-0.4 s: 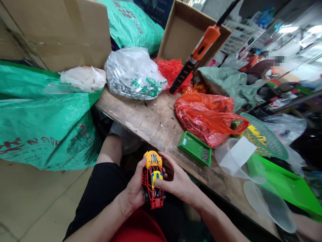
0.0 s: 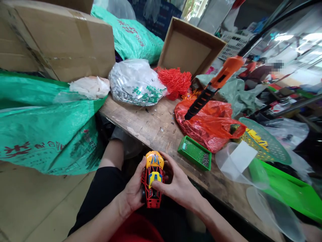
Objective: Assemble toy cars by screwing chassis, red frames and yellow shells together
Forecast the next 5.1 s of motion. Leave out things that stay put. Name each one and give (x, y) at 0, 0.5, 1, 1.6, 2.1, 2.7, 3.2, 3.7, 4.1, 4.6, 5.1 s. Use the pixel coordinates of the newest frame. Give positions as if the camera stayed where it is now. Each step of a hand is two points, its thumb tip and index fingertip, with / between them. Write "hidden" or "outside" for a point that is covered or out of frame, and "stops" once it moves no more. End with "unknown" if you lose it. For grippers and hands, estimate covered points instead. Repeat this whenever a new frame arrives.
red and yellow toy car: (153, 179) (154, 170) (157, 167) (158, 170) (158, 169) (157, 169) (158, 168) (159, 174) (162, 175) (164, 172) (164, 171)
orange and black electric screwdriver: (212, 88) (212, 88) (212, 88) (212, 88) (212, 88) (212, 88) (212, 88) (204, 82) (226, 99) (226, 124) (222, 125)
left hand: (147, 157)/(163, 166) (153, 163)/(159, 162) (155, 164)/(159, 162) (158, 168)/(161, 164) (160, 168)/(164, 163) (161, 169)/(163, 165) (162, 168)/(162, 166) (165, 174)/(165, 173) (168, 176)/(166, 175) (171, 172)/(168, 173) (171, 171)/(167, 172)
right hand: (153, 182)/(157, 153) (153, 171)/(161, 146) (157, 170)/(161, 146) (160, 168)/(162, 147) (160, 168)/(163, 147) (160, 168)/(165, 147) (175, 156)/(175, 144) (191, 86)/(197, 85) (209, 95)/(211, 94) (209, 114)/(209, 119) (210, 115)/(209, 122)

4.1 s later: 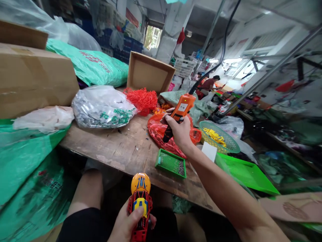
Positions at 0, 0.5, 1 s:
orange and black electric screwdriver: (178, 118) (186, 135) (185, 136)
left hand: (145, 204)/(147, 201) (149, 197)/(148, 198) (148, 196)/(148, 196)
right hand: (166, 116)/(168, 114) (170, 130)/(173, 134) (171, 131)/(173, 136)

